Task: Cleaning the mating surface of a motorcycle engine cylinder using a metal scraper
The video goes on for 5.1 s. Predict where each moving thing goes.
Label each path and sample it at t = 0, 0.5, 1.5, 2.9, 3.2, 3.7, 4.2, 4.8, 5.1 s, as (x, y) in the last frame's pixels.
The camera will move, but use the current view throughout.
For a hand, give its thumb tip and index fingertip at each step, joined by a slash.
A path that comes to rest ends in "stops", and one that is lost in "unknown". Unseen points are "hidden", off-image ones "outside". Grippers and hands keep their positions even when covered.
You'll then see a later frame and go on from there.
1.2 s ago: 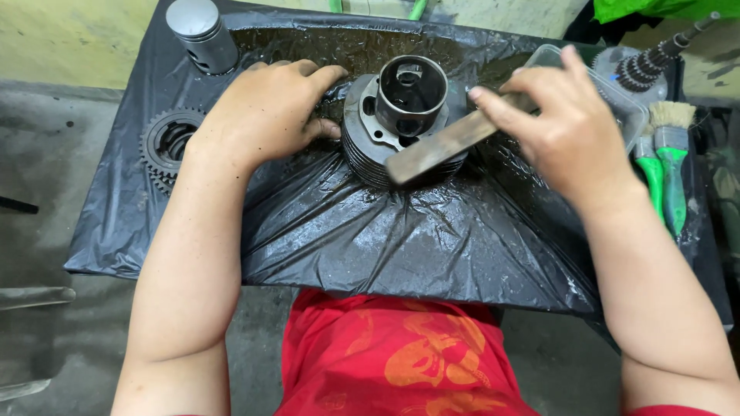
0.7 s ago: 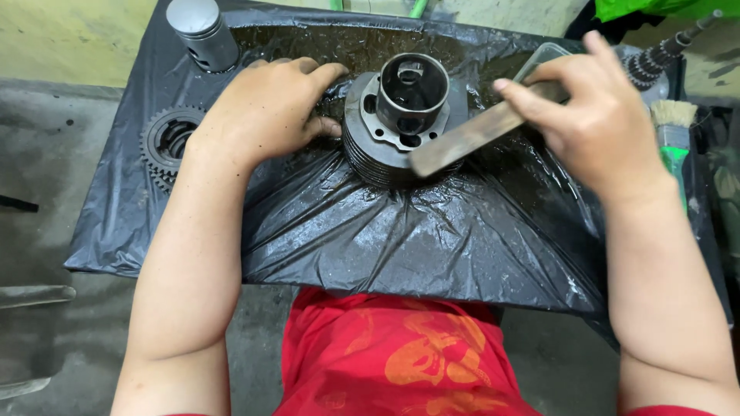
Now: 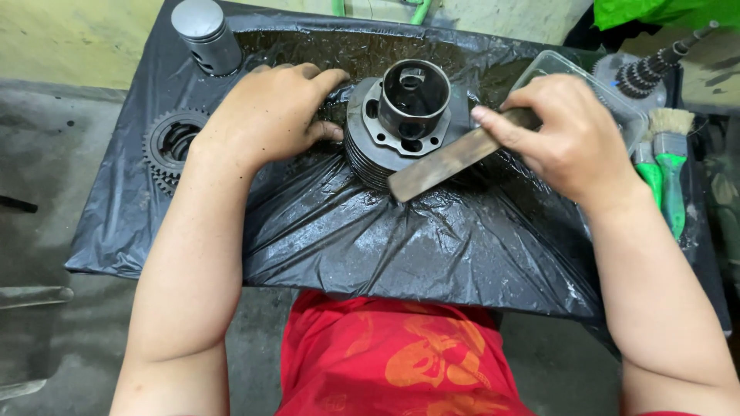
flat brown wooden-handled scraping tool: (462, 153) (451, 151) (483, 129) (494, 121) (454, 150) (461, 148) (473, 138) (498, 126) (472, 136)
left hand: (339, 137)/(341, 73) (339, 137)/(338, 75) (338, 139)/(337, 75) (359, 178)/(364, 74) stops
right hand: (492, 119)/(477, 107) (501, 131)/(468, 116) (527, 100)/(499, 88) (538, 97)/(507, 82) (489, 127)/(468, 111) (499, 114)/(475, 107) (519, 107)/(490, 97) (538, 101)/(509, 85) (515, 108)/(492, 94)

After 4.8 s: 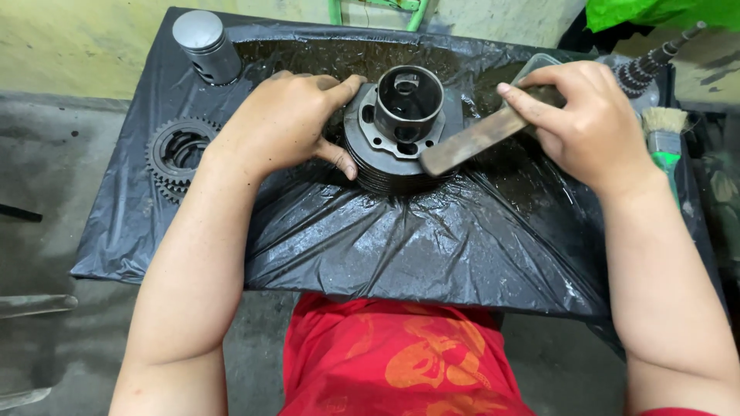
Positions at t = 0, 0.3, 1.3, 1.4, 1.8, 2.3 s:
flat brown wooden-handled scraping tool: (491, 128) (467, 139) (491, 121) (485, 126) (492, 123) (476, 136)
right hand: (531, 103)/(501, 88) (508, 110)/(484, 97) (548, 107)/(503, 81) (533, 108)/(499, 85) (542, 104)/(504, 83) (528, 119)/(489, 99)

